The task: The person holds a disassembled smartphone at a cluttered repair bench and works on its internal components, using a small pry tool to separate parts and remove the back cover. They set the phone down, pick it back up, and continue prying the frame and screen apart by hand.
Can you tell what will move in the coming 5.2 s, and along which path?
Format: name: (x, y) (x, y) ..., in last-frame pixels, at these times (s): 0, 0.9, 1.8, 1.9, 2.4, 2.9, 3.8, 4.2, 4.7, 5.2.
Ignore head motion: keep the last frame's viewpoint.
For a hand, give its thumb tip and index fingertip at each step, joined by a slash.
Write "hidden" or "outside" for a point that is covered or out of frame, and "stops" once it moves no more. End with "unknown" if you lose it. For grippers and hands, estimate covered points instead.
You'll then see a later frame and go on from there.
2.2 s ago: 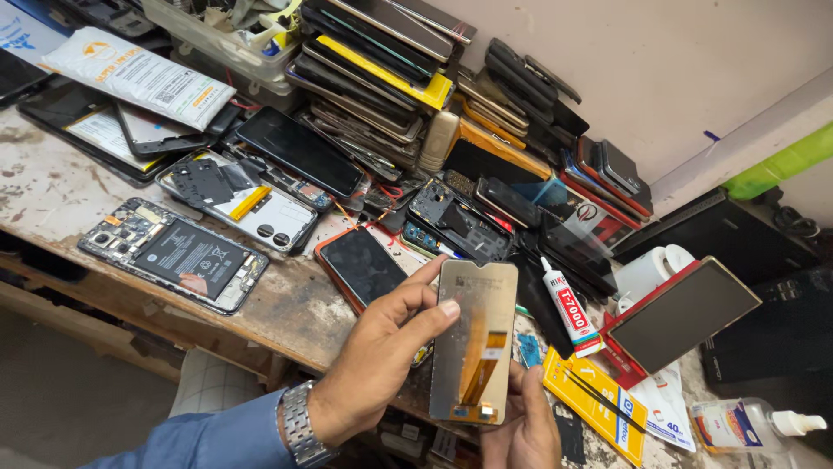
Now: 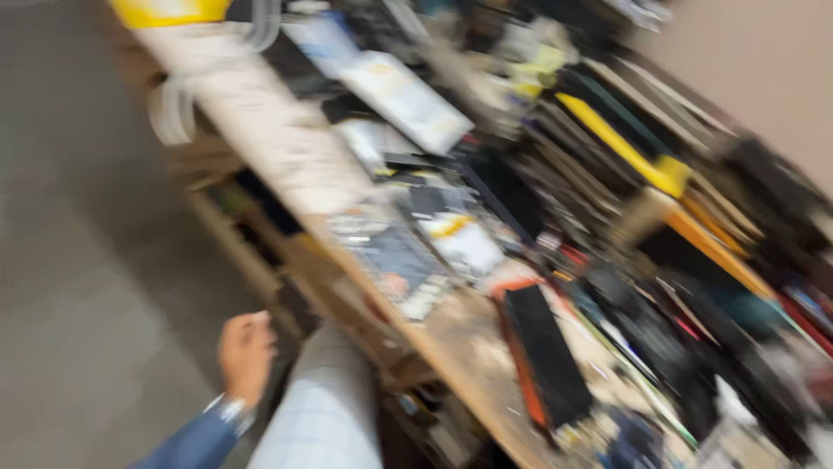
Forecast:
phone body with bare silver midframe: hidden (553, 388) (479, 346) (475, 348) (473, 345) (485, 378) (468, 368) (466, 370) (585, 419) (595, 425)
black tweezers: outside outside outside outside (642, 437) (656, 466) stops
left hand: (265, 307)/(266, 309) (566, 433)/(578, 339) (482, 334)/(516, 352) (476, 337)/(511, 355) (466, 339)/(504, 364) (491, 359)/(524, 382) (467, 355)/(499, 379) (461, 360)/(496, 385) (614, 427)/(632, 421) (630, 437)/(649, 426)
right hand: outside/(678, 436) (503, 442)/(595, 428) outside outside (604, 457)/(614, 449) outside outside outside outside outside

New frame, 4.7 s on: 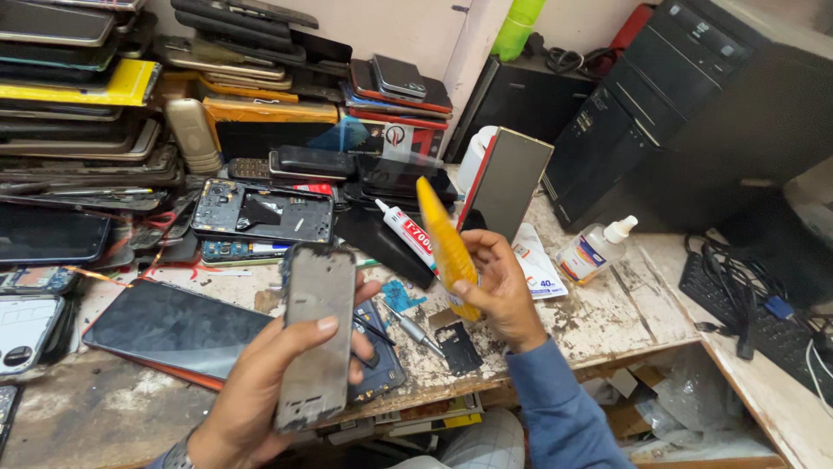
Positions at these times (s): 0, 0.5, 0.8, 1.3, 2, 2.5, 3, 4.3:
phone body with bare silver midframe: (316, 335) (317, 335) (312, 338) (303, 342) (313, 370) (275, 346) (175, 300) (235, 358)
yellow Meetoo packaging sleeve: (449, 250) (484, 232) (449, 255) (410, 274) (406, 313) (374, 284) (270, 185) (270, 185)
replacement screen with gold backing: hidden hidden hidden hidden hidden (488, 283) (499, 346) (491, 369)
left hand: (326, 325)/(357, 291) (332, 324)/(362, 286) (325, 334)/(357, 296) (312, 337)/(341, 305) (320, 381)/(342, 373) (278, 335)/(310, 315) (169, 260)/(215, 237) (162, 315)/(273, 289)
right hand: (457, 285)/(465, 236) (477, 270)/(493, 217) (459, 299)/(476, 225) (487, 273)/(506, 231) (467, 320)/(454, 306) (545, 274)/(533, 269) (544, 294)/(536, 288) (515, 358)/(441, 385)

